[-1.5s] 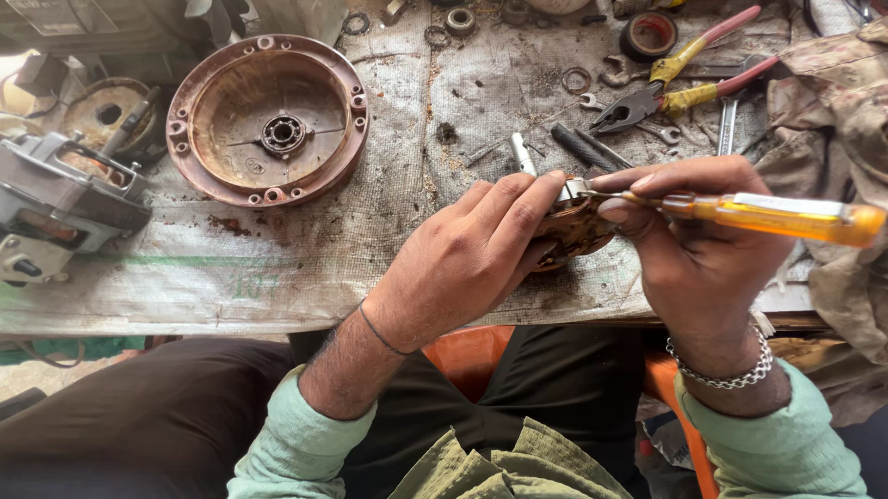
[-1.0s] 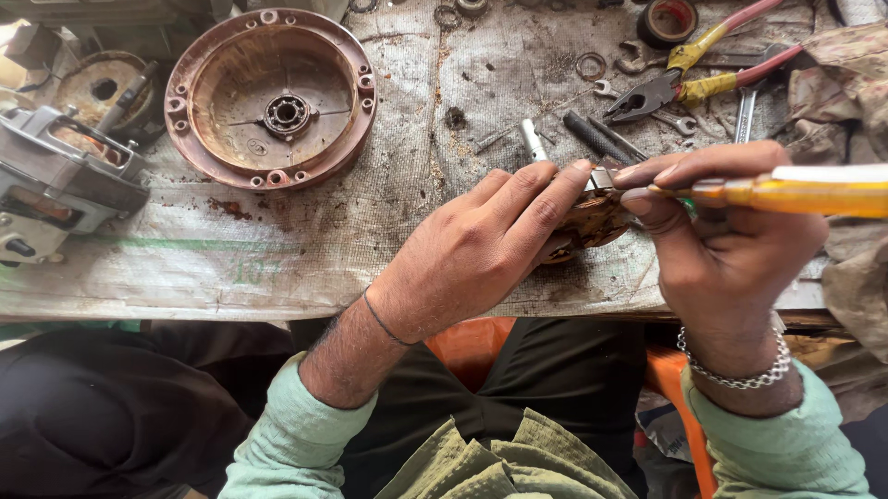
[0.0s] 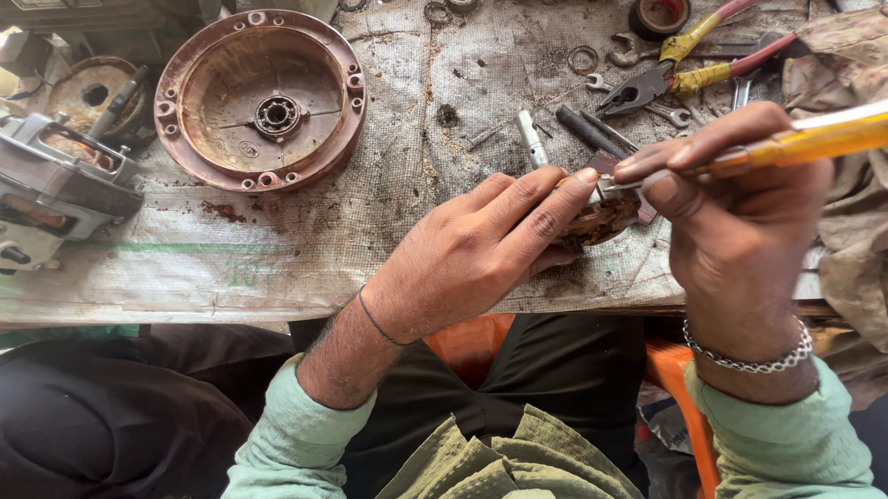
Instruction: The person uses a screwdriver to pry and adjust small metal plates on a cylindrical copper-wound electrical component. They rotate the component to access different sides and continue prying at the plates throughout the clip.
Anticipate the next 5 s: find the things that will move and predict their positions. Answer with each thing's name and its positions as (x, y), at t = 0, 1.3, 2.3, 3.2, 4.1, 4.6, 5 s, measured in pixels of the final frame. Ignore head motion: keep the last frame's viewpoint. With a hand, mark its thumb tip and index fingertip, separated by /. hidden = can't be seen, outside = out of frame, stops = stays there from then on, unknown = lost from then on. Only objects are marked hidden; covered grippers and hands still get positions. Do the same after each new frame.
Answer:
orange-handled tester screwdriver: (784, 148) (786, 165) (774, 185) (792, 198) (695, 251) (692, 250) (729, 212)
copper-wound stator with shaft: (592, 209) (590, 209) (589, 208) (591, 207) (574, 195) stops
left hand: (563, 258)/(593, 167) (558, 253)/(590, 168) (550, 239)/(591, 163) (568, 253)/(582, 160) (551, 243)/(558, 134) (544, 233)/(559, 132) (551, 231)/(562, 133)
right hand: (645, 177)/(689, 167) (638, 173)/(680, 163) (634, 187)/(675, 176) (651, 173)/(703, 173) (604, 191)/(631, 182) (600, 185)/(632, 185) (612, 172)/(630, 164)

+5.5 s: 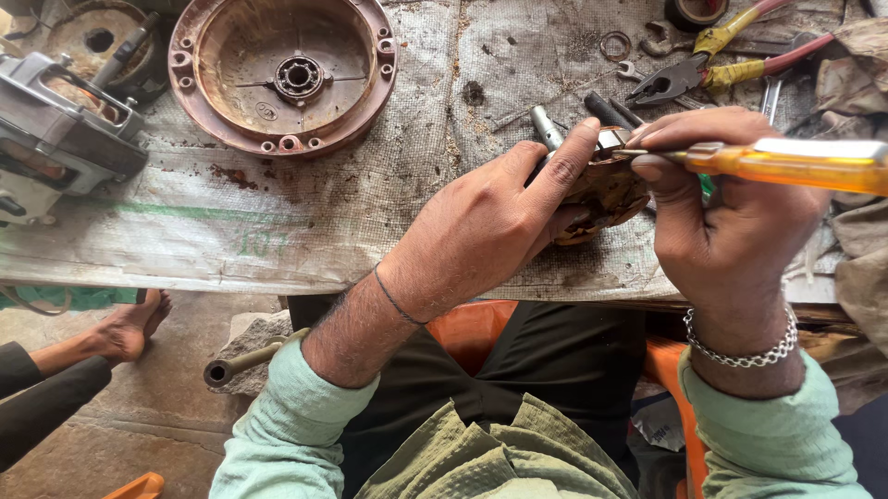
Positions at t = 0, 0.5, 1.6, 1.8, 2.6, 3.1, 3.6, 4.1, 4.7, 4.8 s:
orange-handled tester screwdriver: (763, 165) (746, 137) (761, 139) (768, 135) (772, 144) (751, 161) (755, 157) (771, 145) (760, 158) (773, 161)
right hand: (655, 152)/(659, 151) (646, 142)/(654, 146) (660, 141)/(665, 144) (660, 138)/(658, 136) (644, 141)/(655, 144) (631, 153)/(639, 153) (634, 157)/(645, 147) (641, 145)/(659, 137) (639, 148)/(650, 140) (644, 143)/(663, 135)

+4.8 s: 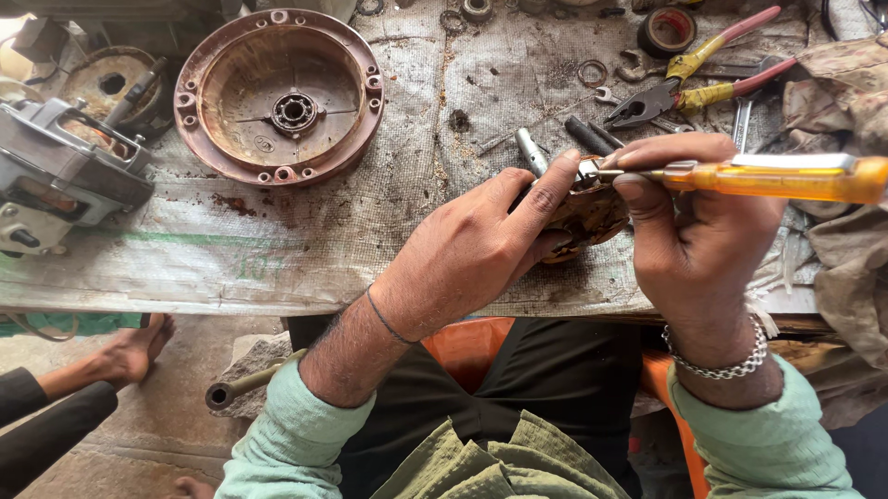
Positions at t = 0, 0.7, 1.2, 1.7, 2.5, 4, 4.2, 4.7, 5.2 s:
orange-handled tester screwdriver: (742, 179) (734, 194) (737, 203) (733, 202) (744, 196) (745, 208) (741, 212) (737, 213) (752, 211)
left hand: (550, 249)/(572, 149) (552, 244)/(568, 143) (557, 253)/(559, 174) (558, 251)/(561, 168) (552, 243)/(565, 163) (552, 243)/(568, 162) (556, 248)/(565, 166) (567, 262)/(574, 197) (569, 270)/(580, 204)
right hand: (622, 164)/(638, 156) (617, 176)/(631, 172) (606, 186)/(629, 179) (607, 186)/(627, 176) (618, 182)/(640, 170) (624, 185)/(651, 172) (620, 186)/(643, 174) (615, 204)/(635, 199) (625, 215)/(644, 203)

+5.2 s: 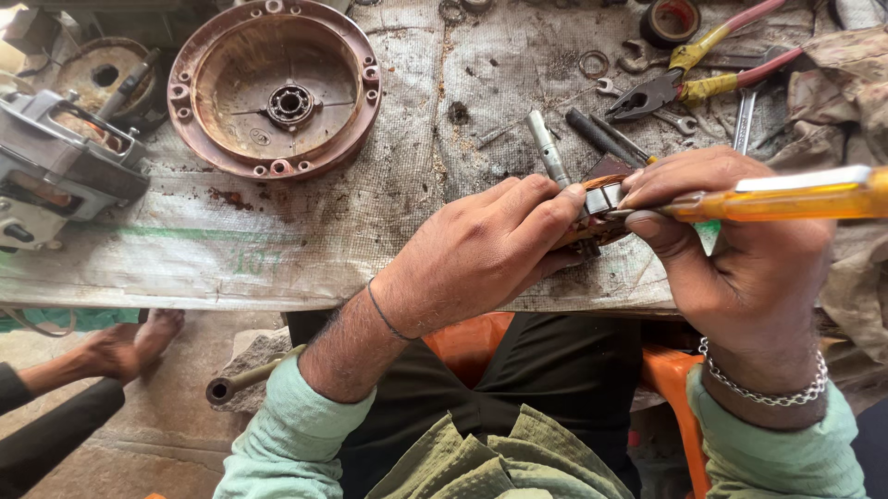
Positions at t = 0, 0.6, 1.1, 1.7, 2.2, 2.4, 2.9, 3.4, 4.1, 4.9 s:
orange-handled tester screwdriver: (756, 204) (755, 234) (746, 229) (774, 174) (799, 222) (759, 224) (768, 194) (766, 187) (767, 198) (750, 226)
copper-wound stator with shaft: (590, 213) (587, 218) (588, 216) (585, 197) (570, 216) stops
left hand: (569, 264)/(581, 197) (566, 270)/(575, 206) (574, 267)/(579, 194) (559, 248)/(539, 171) (570, 254)/(539, 191) (570, 244)/(542, 174) (576, 249)/(554, 168) (574, 246)/(556, 161) (576, 248)/(557, 162) (580, 251)/(562, 167)
right hand: (626, 208)/(646, 196) (621, 223)/(644, 210) (621, 216)/(644, 211) (648, 173)/(659, 171) (663, 213)/(683, 199) (621, 204)/(649, 199) (639, 180)/(658, 178) (638, 181)/(657, 174) (637, 185)/(659, 177) (611, 210)/(633, 199)

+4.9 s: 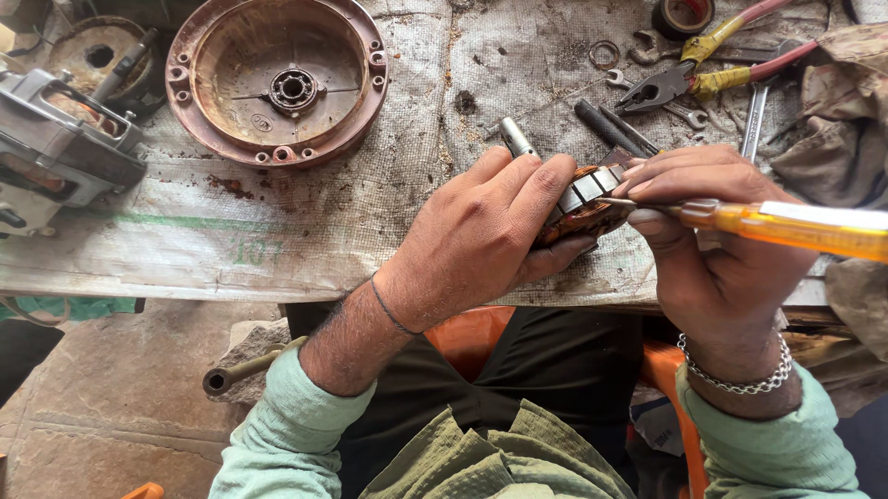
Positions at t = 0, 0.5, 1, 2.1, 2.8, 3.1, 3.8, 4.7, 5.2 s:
orange-handled tester screwdriver: (763, 222) (746, 216) (751, 205) (774, 213) (758, 216) (748, 213) (749, 228) (760, 258) (682, 312)
left hand: (586, 245)/(571, 159) (579, 239)/(567, 155) (584, 242)/(568, 158) (586, 246)/(573, 160) (585, 240)/(573, 158) (584, 239)/(570, 155) (585, 243)/(573, 162) (588, 252)/(575, 166) (582, 264)/(578, 168)
right hand: (620, 204)/(643, 193) (605, 195)/(628, 186) (612, 195)/(635, 193) (630, 201)/(654, 189) (618, 198)/(640, 190) (609, 196)/(634, 190) (606, 202)/(629, 198) (632, 218)/(660, 205) (600, 225)/(625, 221)

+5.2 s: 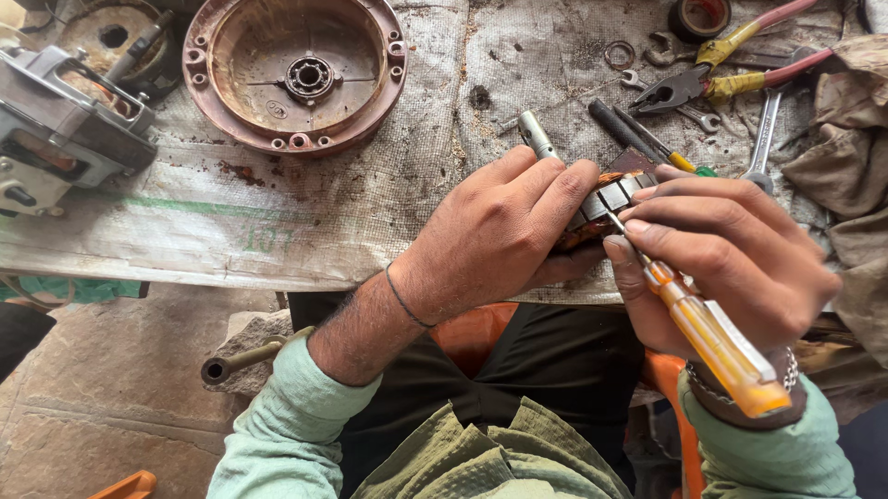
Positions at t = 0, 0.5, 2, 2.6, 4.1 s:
orange-handled tester screwdriver: (691, 313) (787, 285) (811, 292) (765, 254) (792, 196)
copper-wound stator with shaft: (597, 208) (597, 212) (598, 209) (587, 188) (600, 210)
left hand: (590, 264)/(590, 167) (594, 271)/(590, 174) (601, 275)/(580, 181) (606, 251)/(565, 150) (594, 258)/(592, 169)
right hand: (611, 224)/(637, 221) (655, 223)/(681, 221) (714, 236)/(751, 234) (640, 210)/(681, 203) (654, 219)/(680, 195)

